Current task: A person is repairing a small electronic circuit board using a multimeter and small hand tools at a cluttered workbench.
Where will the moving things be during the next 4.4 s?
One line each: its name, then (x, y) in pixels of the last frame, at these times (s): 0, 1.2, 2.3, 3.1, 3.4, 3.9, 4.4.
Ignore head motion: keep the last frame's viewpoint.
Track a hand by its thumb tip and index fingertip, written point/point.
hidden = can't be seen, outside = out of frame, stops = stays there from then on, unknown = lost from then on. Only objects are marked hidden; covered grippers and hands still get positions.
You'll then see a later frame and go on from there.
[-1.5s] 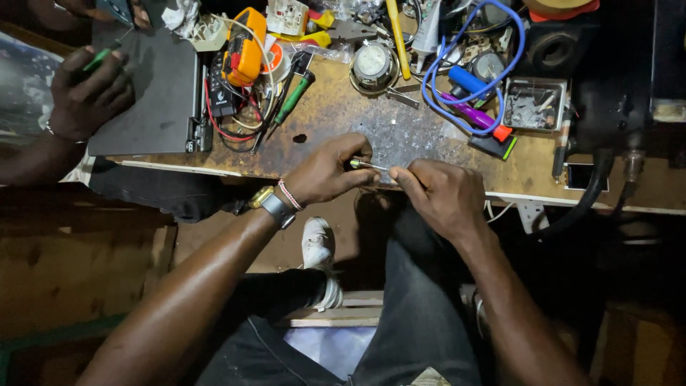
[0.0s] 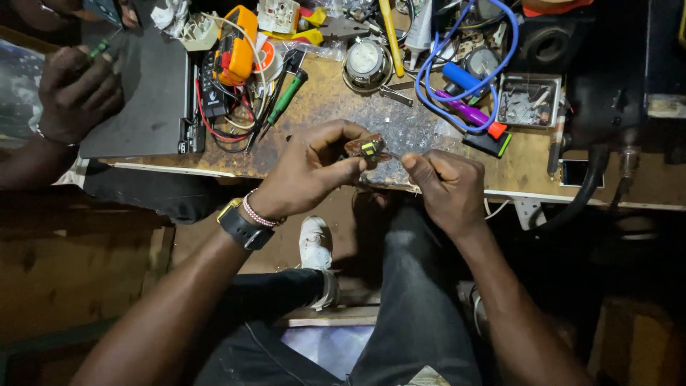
small circuit board with yellow transformer: (367, 148) (354, 139) (356, 138) (356, 141) (351, 158) stops
metal tweezers with dark grip: (404, 160) (394, 160) (393, 152) (393, 152) (386, 163) stops
left hand: (369, 162)/(375, 141) (358, 142)/(361, 114) (354, 126)/(360, 117) (355, 135)/(363, 125) (341, 155)/(357, 146) (347, 152)/(364, 146) (346, 152)/(365, 148)
right hand: (407, 153)/(415, 181) (398, 154)/(413, 183) (397, 150)/(408, 166) (397, 151)/(409, 162) (390, 164)/(407, 175) (391, 158)/(412, 182) (386, 164)/(419, 185)

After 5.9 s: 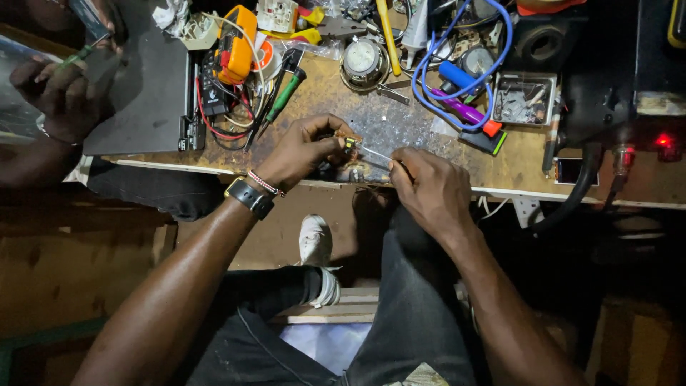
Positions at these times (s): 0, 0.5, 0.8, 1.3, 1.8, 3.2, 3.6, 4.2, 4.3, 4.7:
left hand: (344, 146)/(352, 135) (345, 145)/(352, 136) (346, 143)/(353, 137) (340, 142)/(351, 134) (332, 140)/(329, 133) (338, 140)/(345, 138) (346, 143)/(352, 139) stops
right hand: (394, 163)/(393, 157) (392, 163)/(394, 160) (389, 169)/(402, 174) (390, 166)/(397, 170) (388, 163)/(390, 166) (391, 163)/(395, 166) (391, 161)/(399, 163) stops

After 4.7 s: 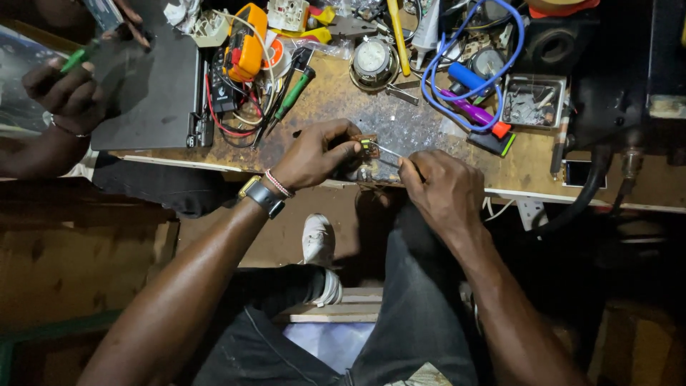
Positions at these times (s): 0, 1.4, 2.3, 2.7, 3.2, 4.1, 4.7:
left hand: (359, 141)/(361, 136) (362, 140)/(366, 139) (358, 140)/(364, 137) (361, 143)/(365, 137) (360, 142)/(369, 131) (355, 142)/(360, 149) (359, 144)/(361, 153)

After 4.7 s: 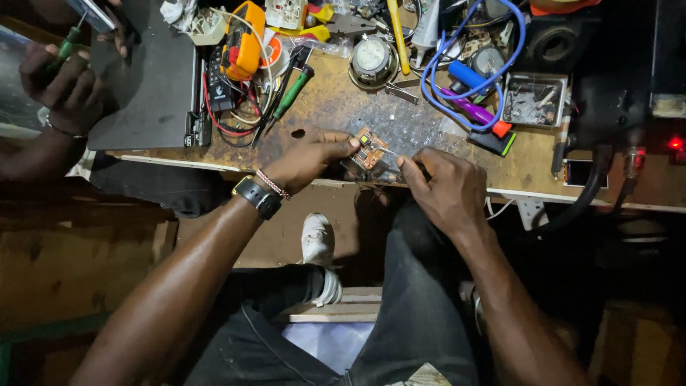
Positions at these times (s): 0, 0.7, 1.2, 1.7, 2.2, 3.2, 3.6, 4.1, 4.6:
metal tweezers with dark grip: (401, 157) (402, 160) (401, 155) (402, 160) (390, 171) (404, 157) stops
left hand: (357, 145)/(359, 155) (360, 147)/(361, 154) (357, 147)/(363, 155) (357, 149)/(364, 157) (364, 150)/(372, 160) (362, 147)/(364, 152) (364, 147)/(365, 148) (361, 145)/(367, 138) (370, 149)/(374, 143)
right hand: (407, 158)/(416, 168) (398, 161)/(406, 177) (403, 157)/(417, 170) (406, 160)/(423, 175) (391, 176)/(413, 184) (406, 160)/(419, 175) (404, 163)/(417, 175) (409, 161)/(413, 166) (410, 166)/(410, 163)

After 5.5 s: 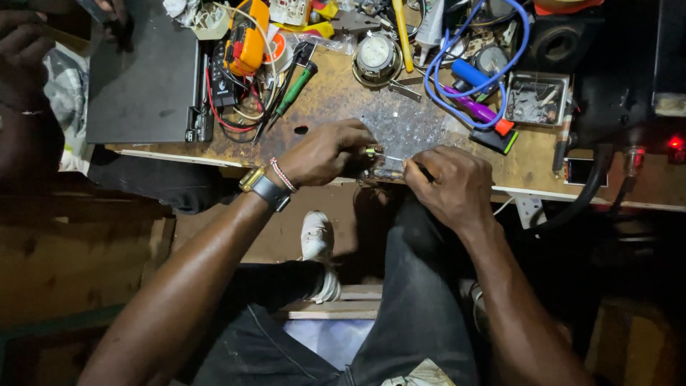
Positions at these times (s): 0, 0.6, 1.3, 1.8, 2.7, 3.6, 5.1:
small circuit board with yellow transformer: (371, 157) (372, 150) (374, 148) (375, 147) (377, 151) (381, 169) (385, 177)
left hand: (355, 147)/(372, 150) (367, 142)/(374, 147) (366, 144)/(372, 150) (371, 146)/(371, 151) (368, 143)/(378, 149) (376, 164)/(381, 169) (386, 162)/(376, 174)
right hand: (405, 160)/(413, 163) (408, 152)/(416, 159) (405, 155)/(417, 167) (401, 160)/(413, 174) (399, 154)/(411, 160) (392, 162)/(396, 144) (403, 157)/(400, 162)

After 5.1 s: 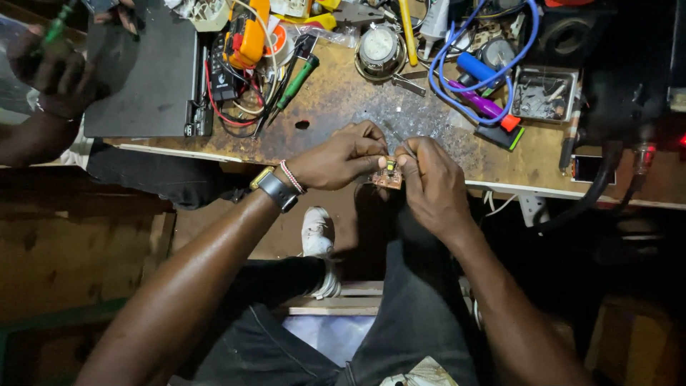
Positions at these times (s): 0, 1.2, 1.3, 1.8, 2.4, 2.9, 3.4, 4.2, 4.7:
small circuit board with yellow transformer: (388, 173) (387, 167) (386, 166) (387, 143) (392, 146) (396, 159) (399, 160) (396, 159) (396, 151)
metal tweezers with dark grip: (408, 152) (398, 159) (395, 158) (368, 174) (428, 145) (417, 150) stops
left hand: (389, 158)/(379, 170) (388, 159)/(382, 167) (383, 157)/(384, 165) (372, 140)/(376, 149) (378, 147)/(387, 153) (388, 159)/(399, 154) (393, 160)/(401, 159) (387, 154)/(394, 160) (380, 149)/(387, 157)
right hand: (407, 152)/(403, 158) (394, 161)/(393, 164) (396, 161)/(391, 164) (376, 181)/(369, 184) (413, 147)/(413, 137) (400, 153)/(406, 149) (409, 152)/(411, 152) (407, 155)/(410, 156) (407, 158)/(411, 157)

